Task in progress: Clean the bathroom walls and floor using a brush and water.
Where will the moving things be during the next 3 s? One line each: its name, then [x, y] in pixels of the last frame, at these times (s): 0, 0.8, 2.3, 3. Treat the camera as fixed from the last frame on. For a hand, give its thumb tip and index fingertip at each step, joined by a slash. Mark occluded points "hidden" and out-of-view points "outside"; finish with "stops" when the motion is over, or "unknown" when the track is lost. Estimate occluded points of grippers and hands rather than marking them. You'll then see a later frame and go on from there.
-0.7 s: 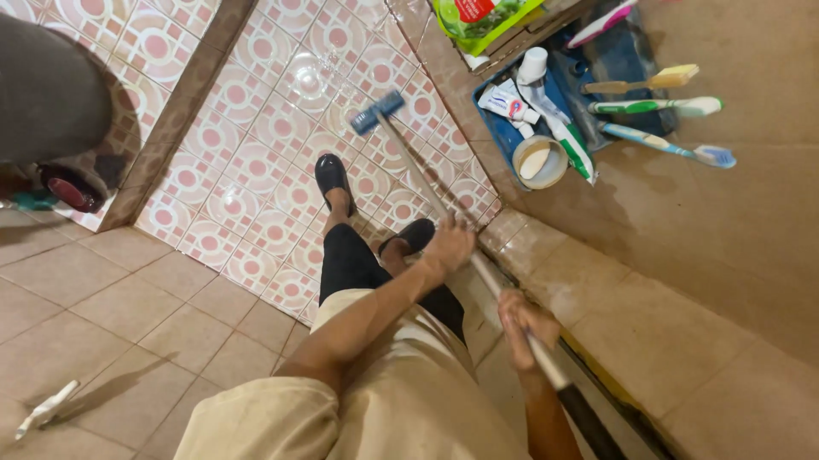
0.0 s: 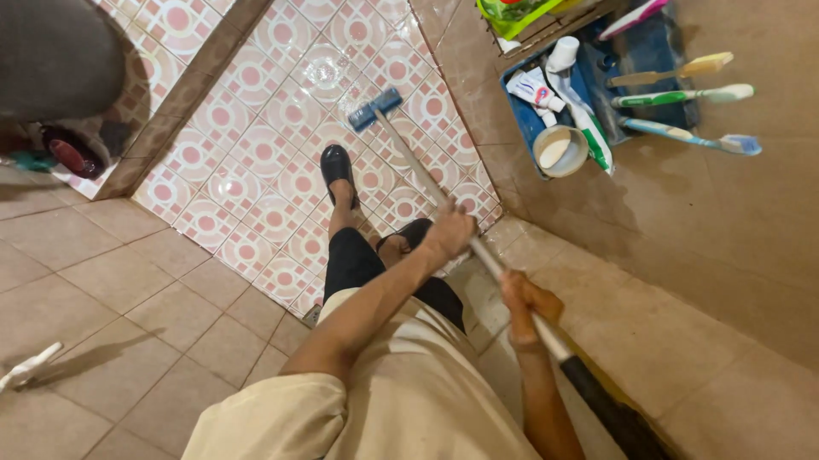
long-handled scrub brush with blue head: [476, 245] [445, 225] [391, 143] [420, 101]
left hand: [472, 238]/[467, 233] [449, 232]/[447, 222] [400, 163]/[403, 164] [408, 95]/[406, 93]
right hand: [511, 285]/[510, 306] [485, 283]/[489, 290] [414, 171]/[411, 187] [426, 99]/[422, 101]

